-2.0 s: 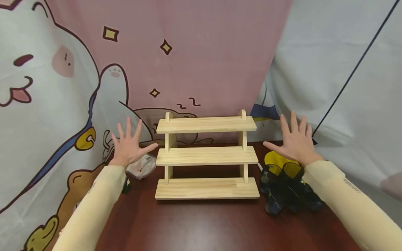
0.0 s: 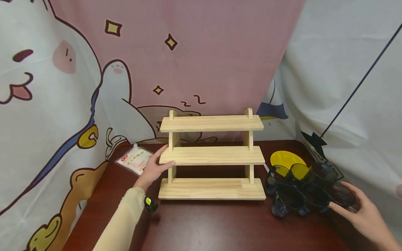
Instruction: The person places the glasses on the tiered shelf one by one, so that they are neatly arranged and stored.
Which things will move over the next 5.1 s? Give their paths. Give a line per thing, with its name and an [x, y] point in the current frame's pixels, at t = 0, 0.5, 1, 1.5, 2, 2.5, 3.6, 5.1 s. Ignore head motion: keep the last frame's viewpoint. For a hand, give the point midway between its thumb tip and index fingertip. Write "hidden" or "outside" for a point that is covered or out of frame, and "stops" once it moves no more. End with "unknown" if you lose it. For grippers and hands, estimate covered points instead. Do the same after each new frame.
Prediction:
dark translucent glass: [335, 198] [341, 200] [351, 202] [365, 194] [336, 168] [287, 152] [216, 124] [195, 110]
right hand: [342, 190] [347, 193] [362, 191] [378, 179] [346, 157] [291, 143] [219, 114] [198, 100]

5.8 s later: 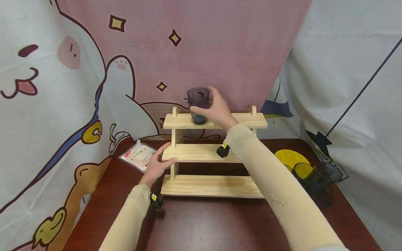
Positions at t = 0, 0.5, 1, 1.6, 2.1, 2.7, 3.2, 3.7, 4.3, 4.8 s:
right hand: [203, 96] [222, 104] [241, 120] [274, 141] [300, 159] [324, 182] [324, 189] [320, 191] [321, 194] [326, 195]

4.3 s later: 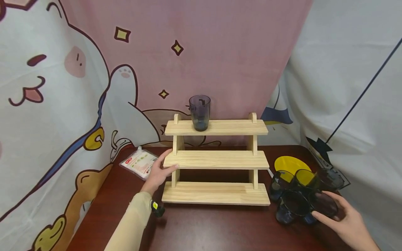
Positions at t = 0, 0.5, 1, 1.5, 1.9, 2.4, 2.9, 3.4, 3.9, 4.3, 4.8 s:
dark translucent glass: [320, 208] [324, 211] [332, 213] [340, 197] [318, 176] [289, 155] [267, 140] [252, 127] [242, 121] [240, 117] [237, 114]
right hand: [324, 201] [328, 203] [339, 200] [346, 182] [325, 162] [295, 143] [271, 128] [256, 115] [245, 109] [243, 104] [240, 101]

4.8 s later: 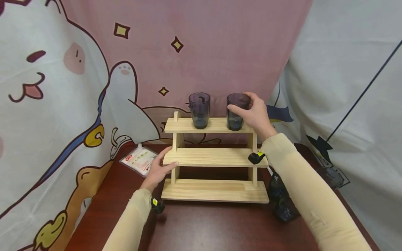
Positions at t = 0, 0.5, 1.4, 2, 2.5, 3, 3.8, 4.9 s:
right hand: [240, 99] [239, 98] [243, 96] [265, 115] [285, 138] [299, 164] [309, 195] [298, 203]

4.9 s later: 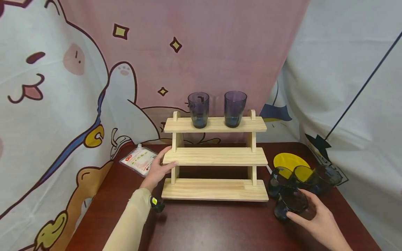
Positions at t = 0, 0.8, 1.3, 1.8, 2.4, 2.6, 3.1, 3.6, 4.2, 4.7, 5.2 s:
dark translucent glass: [290, 204] [290, 203] [291, 205] [293, 204] [278, 189] [269, 182] [242, 161] [217, 148] [205, 144] [203, 144] [201, 144]
right hand: [297, 201] [296, 200] [298, 201] [298, 199] [283, 181] [273, 174] [247, 153] [220, 140] [206, 136] [204, 136] [203, 136]

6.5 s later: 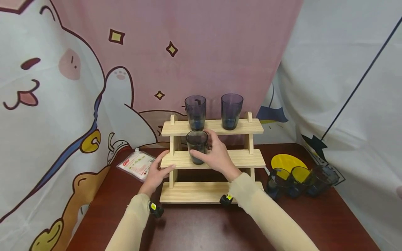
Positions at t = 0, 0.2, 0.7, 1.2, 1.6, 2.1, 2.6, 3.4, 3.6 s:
right hand: [203, 140] [207, 143] [227, 164] [264, 174] [307, 169] [334, 168] [332, 172] [327, 174] [327, 174]

